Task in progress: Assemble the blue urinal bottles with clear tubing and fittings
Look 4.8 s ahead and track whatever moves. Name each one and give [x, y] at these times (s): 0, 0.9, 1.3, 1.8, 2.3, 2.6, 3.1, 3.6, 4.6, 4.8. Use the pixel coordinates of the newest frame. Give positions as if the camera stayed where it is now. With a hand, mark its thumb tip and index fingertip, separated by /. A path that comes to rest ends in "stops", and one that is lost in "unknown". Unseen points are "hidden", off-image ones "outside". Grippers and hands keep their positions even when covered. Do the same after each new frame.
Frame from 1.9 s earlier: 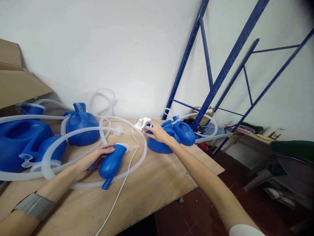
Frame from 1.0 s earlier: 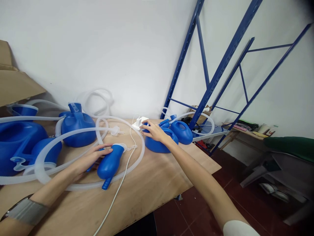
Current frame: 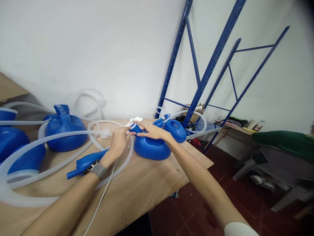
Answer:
large blue urinal bottle: [152, 146] [151, 152] [151, 153] [154, 148] stops
small blue urinal funnel with handle: [91, 163] [91, 163] [91, 163] [93, 160] [88, 148] [85, 142] [92, 152] [92, 147] [99, 151] [100, 152]
clear plastic lid with strap: [115, 149] [115, 149] [115, 149] [115, 149] [113, 148] [111, 139] [113, 140] [122, 137] [118, 144] [118, 144]
left hand: [133, 130]/[132, 129] [136, 128]/[132, 127] [135, 129]/[131, 130] [113, 153]/[112, 142] [90, 152]/[86, 143] [89, 145]/[84, 135] [96, 155]/[93, 144] [95, 152]/[92, 139] [95, 159]/[104, 150] [92, 164]/[107, 157]
right hand: [137, 135]/[134, 120] [136, 136]/[133, 123] [136, 136]/[135, 125] [138, 136]/[128, 123] [113, 153]/[110, 145] [108, 145]/[112, 133] [108, 145]/[111, 134] [124, 135]/[121, 130] [104, 152]/[107, 135] [109, 146]/[106, 137]

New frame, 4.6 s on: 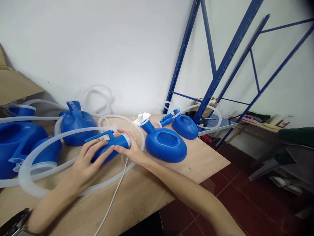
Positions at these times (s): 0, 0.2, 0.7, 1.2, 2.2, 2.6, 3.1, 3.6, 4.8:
small blue urinal funnel with handle: [109, 148] [109, 149] [107, 146] [103, 147] [109, 149] [110, 147] [110, 149] [109, 150] [110, 155]
clear plastic lid with strap: [127, 140] [127, 140] [124, 135] [120, 133] [123, 139] [126, 139] [124, 140] [123, 139] hidden
left hand: [106, 154]/[114, 146] [102, 159]/[117, 153] [109, 149]/[106, 138] [108, 151]/[102, 138] [110, 152]/[104, 141] [111, 151]/[112, 140] [106, 158]/[120, 153] [104, 142]/[97, 131] [109, 159]/[103, 143]
right hand: [114, 148]/[116, 130] [119, 142]/[115, 133] [123, 137]/[117, 123] [119, 150]/[111, 137] [109, 156]/[119, 124] [119, 156]/[119, 130] [120, 135]/[117, 139] [118, 143]/[116, 139] [124, 140]/[113, 131]

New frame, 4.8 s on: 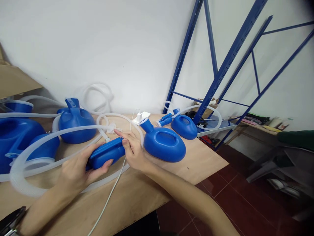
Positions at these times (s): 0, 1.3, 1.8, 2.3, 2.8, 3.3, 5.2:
small blue urinal funnel with handle: [107, 153] [107, 146] [105, 148] [105, 148] [102, 142] [106, 144] [94, 134]
clear plastic lid with strap: hidden [122, 136] hidden hidden hidden hidden [95, 120]
left hand: [106, 157]/[101, 141] [104, 147]/[94, 137] [105, 148]/[98, 137] [107, 149]/[100, 136] [101, 143]/[95, 131] [107, 148]/[107, 137] [95, 135]/[86, 125]
right hand: [122, 138]/[111, 129] [124, 135]/[118, 131] [121, 138]/[115, 134] [123, 137]/[116, 134] [121, 138]/[111, 134] [121, 135]/[116, 132] [110, 138]/[108, 134]

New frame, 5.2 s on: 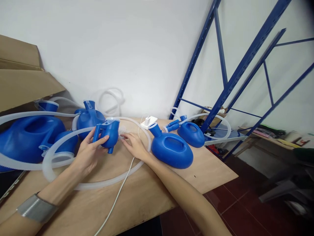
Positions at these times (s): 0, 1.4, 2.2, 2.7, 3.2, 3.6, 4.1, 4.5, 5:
small blue urinal funnel with handle: [109, 134] [102, 130] [100, 129] [103, 131] [105, 140] [110, 142] [111, 146] [111, 144] [111, 143]
clear plastic lid with strap: [111, 122] [88, 125] [82, 123] [85, 125] [85, 138] [90, 142] [89, 150] [91, 148] [92, 149]
clear corrugated tube with fittings: [101, 184] [103, 182] [98, 181] [97, 180] [99, 180] [100, 178] stops
left hand: [111, 136]/[102, 126] [102, 133]/[95, 130] [105, 134]/[89, 120] [107, 139]/[89, 121] [109, 137]/[99, 133] [117, 152]/[105, 130] [114, 157]/[106, 138] [115, 153]/[103, 136] [114, 151]/[103, 137]
right hand: [122, 140]/[120, 136] [138, 127]/[132, 125] [128, 139]/[123, 133] [129, 140]/[122, 135] [129, 138]/[125, 137] [132, 136]/[128, 139] [131, 142]/[127, 142] [129, 146]/[127, 140] [131, 138]/[128, 135]

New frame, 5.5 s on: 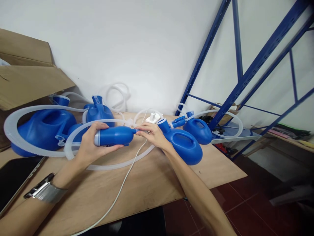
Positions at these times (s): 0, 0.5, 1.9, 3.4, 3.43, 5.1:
small blue urinal funnel with handle: [116, 136] [124, 135] [119, 133] [89, 116] [88, 116] [134, 136]
clear plastic lid with strap: [97, 138] [108, 139] [104, 138] [60, 120] [59, 120] hidden
clear corrugated tube with fittings: [108, 168] [114, 169] [111, 168] [106, 175] [105, 176] [124, 184]
left hand: [121, 143]/[108, 128] [127, 141]/[115, 127] [121, 139]/[111, 128] [84, 115]/[71, 113] [80, 114]/[69, 113] [137, 126]/[134, 130]
right hand: [136, 133]/[133, 131] [140, 116]/[135, 118] [137, 127]/[141, 129] [138, 136]/[142, 126] [137, 136]/[141, 126] [160, 134]/[157, 122]

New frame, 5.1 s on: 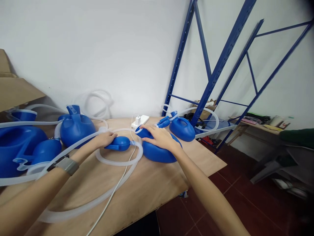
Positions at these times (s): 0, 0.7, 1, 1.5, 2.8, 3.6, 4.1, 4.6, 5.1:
small blue urinal funnel with handle: [118, 144] [132, 149] [132, 149] [132, 149] [132, 149] [132, 149] hidden hidden hidden
clear corrugated tube with fittings: [101, 199] [101, 199] [101, 199] [102, 198] [93, 187] [92, 189] [91, 191] [82, 195] [93, 188]
left hand: [120, 132]/[118, 137] [135, 139]/[130, 138] [134, 137]/[132, 136] [107, 132]/[100, 134] [124, 130]/[126, 131] unknown
right hand: [143, 138]/[138, 126] [139, 140]/[138, 124] [139, 138]/[139, 124] [138, 143]/[140, 127] [135, 145]/[138, 130] [134, 147]/[137, 133] [133, 147]/[139, 135] [134, 147]/[147, 115] [135, 145]/[140, 133]

